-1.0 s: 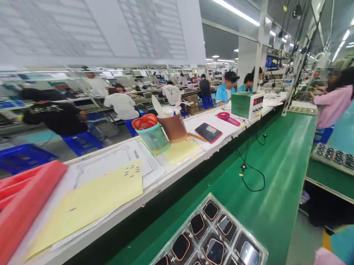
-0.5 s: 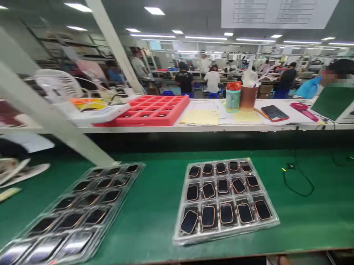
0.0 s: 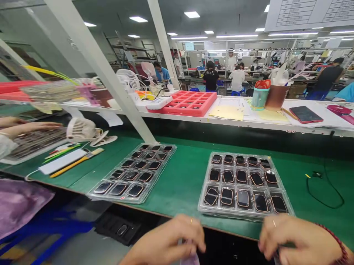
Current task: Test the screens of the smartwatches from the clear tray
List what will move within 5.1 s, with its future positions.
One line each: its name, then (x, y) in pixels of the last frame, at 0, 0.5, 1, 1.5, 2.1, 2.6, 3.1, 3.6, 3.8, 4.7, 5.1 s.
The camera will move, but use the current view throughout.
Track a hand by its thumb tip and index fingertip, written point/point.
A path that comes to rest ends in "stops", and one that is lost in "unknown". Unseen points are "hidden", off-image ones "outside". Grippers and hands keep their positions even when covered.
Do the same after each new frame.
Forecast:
rose-gold smartwatch body: (211, 196) (213, 186) (233, 155) (236, 159) (233, 159) (234, 159) (232, 162) stops
rose-gold smartwatch body: (227, 197) (236, 187) (247, 155) (245, 161) (245, 162) (247, 161) (247, 162) stops
left hand: (206, 230)/(212, 239) (216, 189)/(218, 184) (234, 153)/(237, 149) (236, 155)/(238, 152) (234, 163)/(237, 153) (237, 156)/(239, 154) (236, 161)/(238, 158) (237, 159)/(237, 158) (237, 160)/(237, 157) (237, 163)/(238, 158) (236, 164)/(237, 158)
right hand: (262, 236)/(254, 240) (237, 190)/(236, 185) (249, 155)/(244, 149) (248, 159)/(241, 154) (246, 162)/(240, 155) (246, 159)/(241, 156) (245, 160)/(241, 159) (244, 163)/(240, 159) (245, 164)/(241, 159) (247, 165)/(240, 160) (247, 166)/(240, 159)

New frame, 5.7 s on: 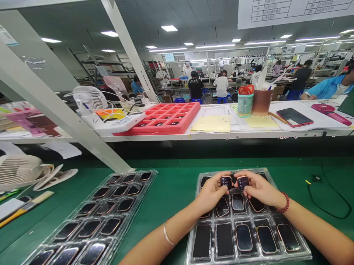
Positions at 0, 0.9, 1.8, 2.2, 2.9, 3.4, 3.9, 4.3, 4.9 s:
left hand: (231, 184)/(231, 174) (231, 185)/(233, 181) (230, 185)/(233, 181) (229, 187)/(230, 176) (229, 190)/(231, 174) (229, 189)/(230, 174) (226, 192)/(231, 173) (231, 188)/(232, 176) (230, 188)/(231, 173)

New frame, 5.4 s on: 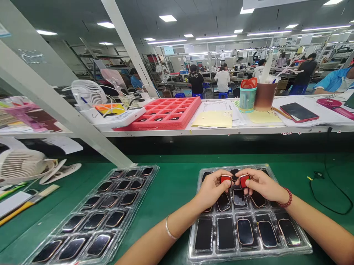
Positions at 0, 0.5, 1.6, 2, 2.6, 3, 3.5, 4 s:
left hand: (234, 181)/(234, 177) (231, 175)/(233, 175) (232, 186)/(234, 176) (235, 180)/(235, 179) (233, 184)/(233, 174) stops

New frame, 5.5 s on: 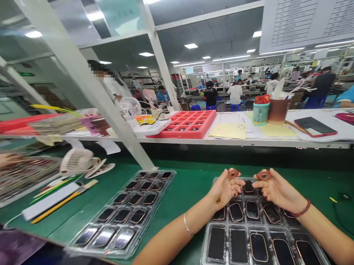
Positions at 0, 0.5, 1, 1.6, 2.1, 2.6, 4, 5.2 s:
rose-gold smartwatch body: (233, 174) (241, 187) (242, 189) (241, 190) (241, 189) (241, 189) (240, 187) (241, 250)
rose-gold smartwatch body: (264, 175) (260, 188) (261, 189) (261, 190) (260, 190) (261, 192) (261, 190) (263, 193)
left hand: (230, 170)/(240, 176) (246, 194)/(246, 181) (246, 192)/(247, 180) (245, 193)/(247, 182) (245, 193)/(247, 183) (242, 198)/(246, 181) (244, 199)/(243, 179) outside/(259, 248)
right hand: (265, 172)/(255, 178) (257, 197)/(252, 185) (259, 197)/(252, 186) (258, 196)/(252, 187) (259, 196)/(251, 187) (260, 197)/(252, 190) (259, 195)/(252, 187) (259, 197)/(252, 187)

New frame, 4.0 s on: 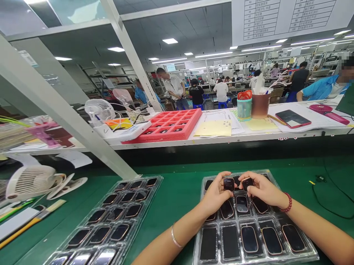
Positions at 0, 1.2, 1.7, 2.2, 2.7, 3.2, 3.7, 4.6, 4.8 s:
rose-gold smartwatch body: (228, 184) (225, 250) (212, 192) (227, 182) (225, 180) (221, 192) (215, 210) (225, 184) (226, 181)
rose-gold smartwatch body: (248, 184) (250, 186) (242, 211) (243, 192) (244, 178) (253, 185) (265, 194) (243, 182) (243, 182)
left hand: (233, 195)/(231, 175) outside/(244, 243) (209, 220)/(220, 183) (233, 188)/(232, 175) (228, 189)/(231, 173) unknown
right hand: (246, 189)/(239, 182) (246, 190)/(240, 182) (248, 208)/(232, 201) unknown

